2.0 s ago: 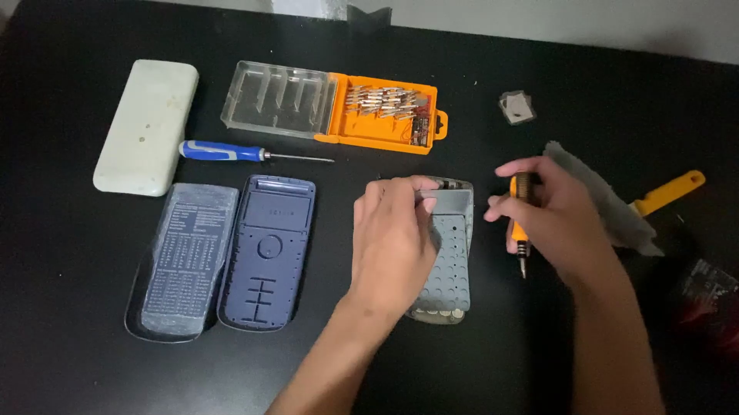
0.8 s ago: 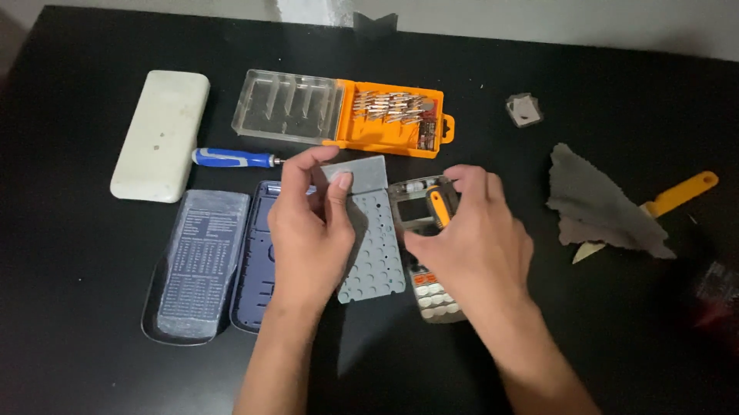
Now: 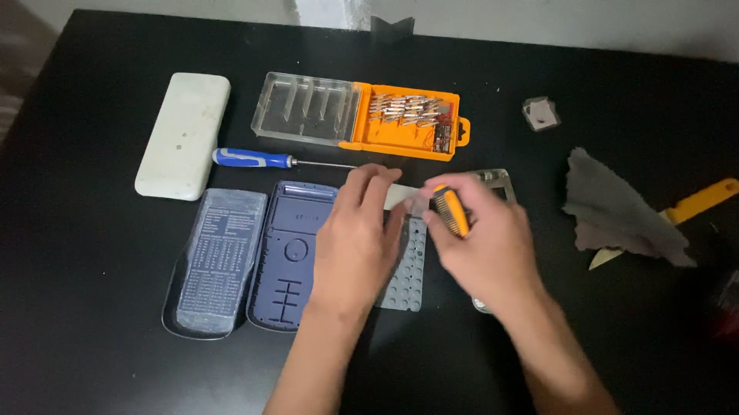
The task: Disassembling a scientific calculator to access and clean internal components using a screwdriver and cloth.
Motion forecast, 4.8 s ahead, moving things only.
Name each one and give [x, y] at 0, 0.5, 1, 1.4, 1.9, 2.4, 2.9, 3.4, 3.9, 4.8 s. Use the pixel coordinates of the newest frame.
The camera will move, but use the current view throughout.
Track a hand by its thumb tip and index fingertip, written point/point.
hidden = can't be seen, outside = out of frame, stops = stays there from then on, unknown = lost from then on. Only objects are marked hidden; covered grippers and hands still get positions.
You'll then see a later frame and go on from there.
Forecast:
orange and black screwdriver: [451, 211] [429, 220] [403, 234] [394, 239] [524, 188] [558, 179] [549, 178] [552, 174] [541, 172] [543, 165]
gray rubber keypad membrane: [402, 265] [395, 263] [361, 272] [353, 275] [372, 302] [369, 309] [358, 279] [363, 286] [418, 282] [432, 280]
green circuit board with display: [402, 205] [385, 202] [352, 216] [342, 219] [348, 224] [354, 229] [360, 234] stops
left hand: [404, 205]/[399, 176] [384, 207]/[383, 182] [320, 196]/[305, 169] [322, 194]/[320, 172] [396, 213]/[396, 193] [406, 217]/[395, 189] [370, 273]/[365, 221] [378, 271]/[375, 255] [430, 265]/[429, 240] [440, 271]/[447, 233]
right hand: [425, 223]/[427, 187] [409, 229]/[432, 201] [386, 246]/[409, 213] [379, 248]/[398, 217] [497, 182]/[513, 172] [520, 177]/[539, 160] [519, 175]/[541, 157] [522, 177]/[543, 158] [520, 176]/[541, 153] [529, 176]/[539, 150]

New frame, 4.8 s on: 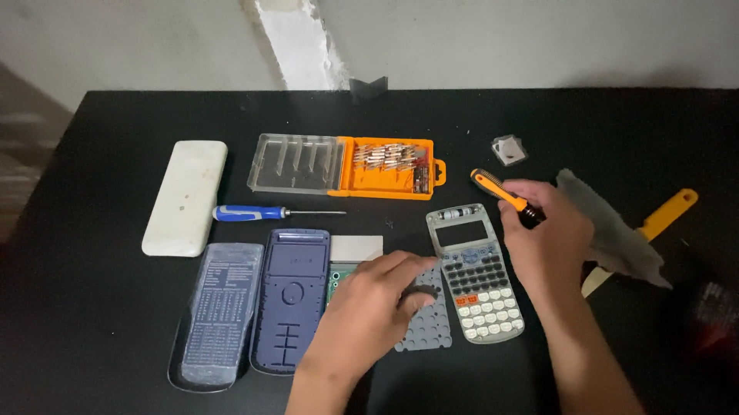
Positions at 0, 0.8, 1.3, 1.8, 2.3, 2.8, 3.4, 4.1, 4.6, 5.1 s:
orange and black screwdriver: [509, 197] [469, 207] stops
gray rubber keypad membrane: [424, 309] [421, 299] [414, 260] [372, 249] [341, 233] [375, 252] [342, 247] [366, 246] [394, 233] [417, 249]
gray cleaning cloth: [610, 233] [585, 220] [462, 237] [348, 232] [387, 317] [370, 248] [413, 293] [395, 298] [398, 286] [430, 265]
left hand: [430, 301]/[434, 264] [433, 305]/[431, 293] [412, 240]/[435, 224] [345, 229]/[400, 196] [286, 223]/[323, 177] [351, 228]/[406, 196] [289, 220]/[334, 179] [365, 230]/[361, 205] [403, 258]/[389, 199] [427, 256]/[441, 219]
right hand: [506, 204]/[511, 180] [570, 209]/[588, 193] [484, 196]/[489, 181] [376, 260]/[365, 240] [386, 314]/[375, 311] [370, 265]/[371, 248] [416, 249]/[408, 235] [374, 287]/[376, 227] [395, 264]/[399, 218] [440, 225]/[447, 212]

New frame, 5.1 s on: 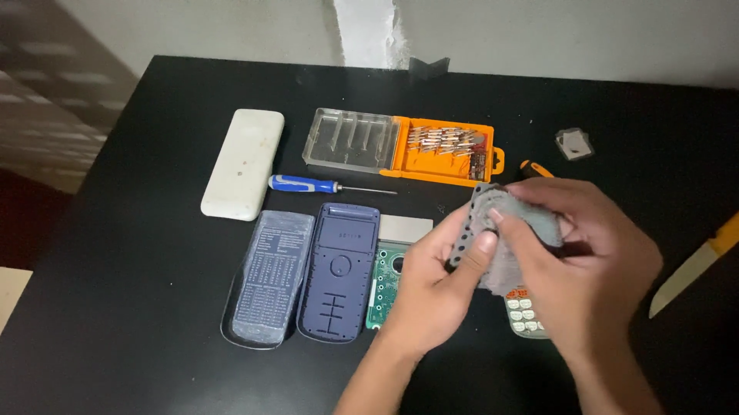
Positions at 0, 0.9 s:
gray rubber keypad membrane: [476, 228] [443, 227]
gray cleaning cloth: [514, 236] [657, 230]
left hand: [490, 235]/[503, 200] [451, 227]/[440, 172]
right hand: [502, 206]/[513, 193] [674, 190]/[682, 176]

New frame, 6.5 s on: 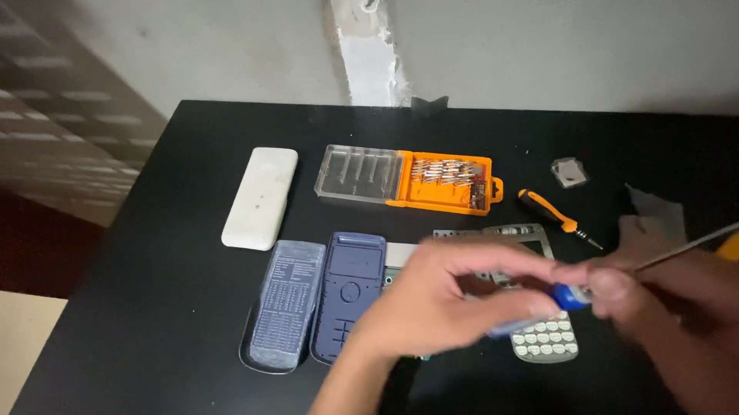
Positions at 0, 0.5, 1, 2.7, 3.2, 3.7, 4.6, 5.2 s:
blue-handled screwdriver: [583, 294] hidden hidden [576, 318] [559, 320] [559, 325] [572, 313] [568, 315]
white calculator slide cover: [260, 198] [271, 194] [227, 183] hidden hidden outside outside outside
black Casio calculator: hidden hidden hidden [483, 310] [468, 341] [456, 368] [475, 359] [473, 356]
blue slide cover with reference label: [284, 307] [284, 307] [284, 307] [284, 307] [284, 307] [284, 307] [289, 314] [266, 295]
dark blue calculator back casing: [349, 296] [349, 296] [349, 296] [349, 296] [349, 296] [349, 296] [353, 299] [324, 272]
left hand: [538, 308]/[555, 267] [289, 228]/[242, 206] [228, 216]/[216, 205] unknown

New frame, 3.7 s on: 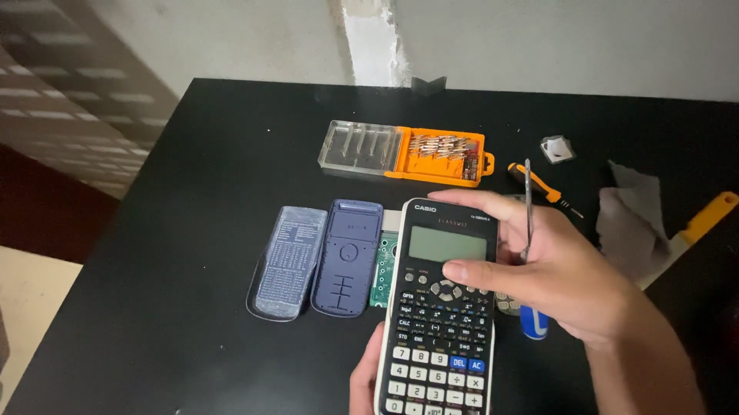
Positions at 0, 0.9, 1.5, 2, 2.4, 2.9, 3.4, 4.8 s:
blue-handled screwdriver: [531, 267] [545, 260] [542, 262] [548, 258] [541, 261] [505, 265] [475, 277] [420, 242]
green circuit board with display: [386, 261] [386, 261] [386, 261] [401, 242] [376, 243] [348, 235] stops
white calculator slide cover: [383, 357] [445, 413] [447, 404] [453, 400] [447, 400] [428, 400] [404, 384] [394, 350]
black Casio calculator: [441, 314] [457, 302] [455, 300] [461, 297] [455, 298] [434, 305] [413, 301] [398, 284]
blue slide cover with reference label: [288, 263] [290, 256] [266, 233] [248, 229] stops
dark blue calculator back casing: [348, 258] [349, 254] [322, 229] [303, 222] stops
left hand: [483, 402]/[431, 341] [357, 318]/[346, 278] [325, 289]/[319, 249] [432, 314]/[415, 252] [392, 287]/[379, 243] [357, 278]/[350, 237] [424, 386]/[367, 295] [408, 355]/[365, 295]
right hand: [451, 274]/[431, 202] [474, 247]/[448, 202] [469, 242]/[446, 198] [475, 236]/[450, 194] [467, 240]/[444, 198] [440, 251]/[417, 213] [416, 256]/[406, 224] [423, 255]/[416, 217]

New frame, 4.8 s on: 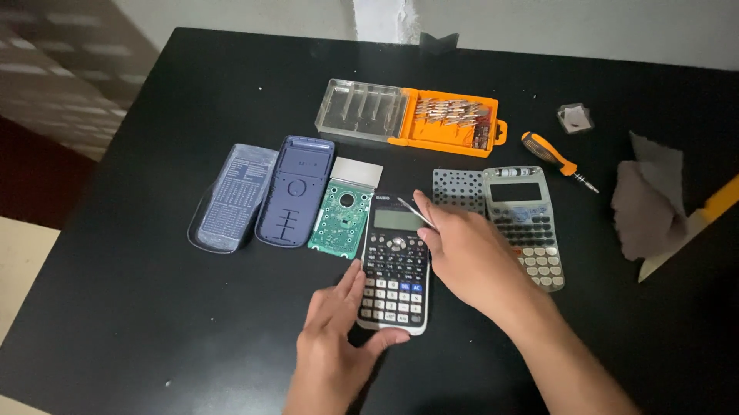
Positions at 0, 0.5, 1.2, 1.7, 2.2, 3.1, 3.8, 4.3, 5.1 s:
blue-handled screwdriver: [421, 217] [523, 150] [588, 211] [603, 210] [616, 227] [584, 261] [591, 270] stops
white calculator slide cover: [391, 329] [390, 295] [387, 289] stops
black Casio calculator: [396, 261] [398, 232] stops
left hand: [405, 333]/[361, 271] [400, 302]/[362, 252] [398, 299]/[342, 246] [445, 329]/[409, 290] unknown
right hand: [425, 230]/[417, 191] [492, 194]/[486, 178] [527, 183]/[529, 178] [539, 185]/[542, 178] [564, 177]/[571, 176] [552, 206]/[569, 212] [559, 224]/[572, 218] [558, 226]/[574, 218] [541, 195]/[541, 177]

